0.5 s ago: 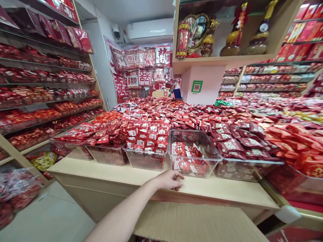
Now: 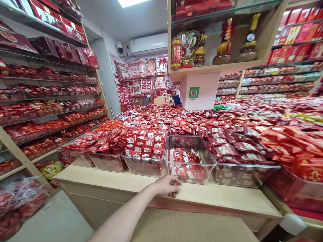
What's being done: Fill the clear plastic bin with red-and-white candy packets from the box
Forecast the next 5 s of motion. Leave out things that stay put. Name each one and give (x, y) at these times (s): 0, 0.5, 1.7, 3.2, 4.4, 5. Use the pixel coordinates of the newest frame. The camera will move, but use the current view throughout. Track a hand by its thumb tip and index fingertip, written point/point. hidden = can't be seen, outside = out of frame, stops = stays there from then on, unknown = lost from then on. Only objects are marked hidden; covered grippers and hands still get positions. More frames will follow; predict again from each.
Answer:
red-and-white candy packet: hidden hidden (184, 172) (190, 184) hidden (180, 154)

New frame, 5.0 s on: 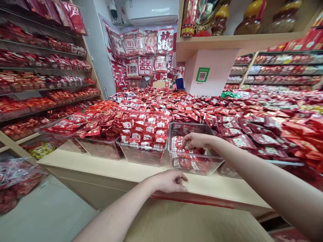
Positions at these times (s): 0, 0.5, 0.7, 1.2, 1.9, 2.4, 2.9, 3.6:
red-and-white candy packet: (184, 143) (183, 146) (186, 145) (188, 147) (192, 143) (190, 146) stops
right hand: (187, 149)/(183, 149) (188, 155)/(188, 155) (191, 157)/(189, 157) (188, 158)/(189, 155) (196, 138)/(193, 138) (190, 144)/(188, 142) unknown

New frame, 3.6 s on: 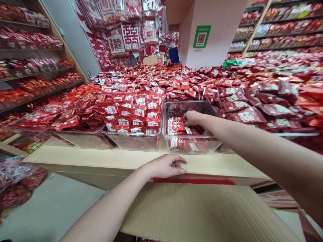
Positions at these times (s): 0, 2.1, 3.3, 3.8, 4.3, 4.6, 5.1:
left hand: (186, 173)/(188, 165) (190, 184)/(189, 167) (188, 183)/(188, 168) stops

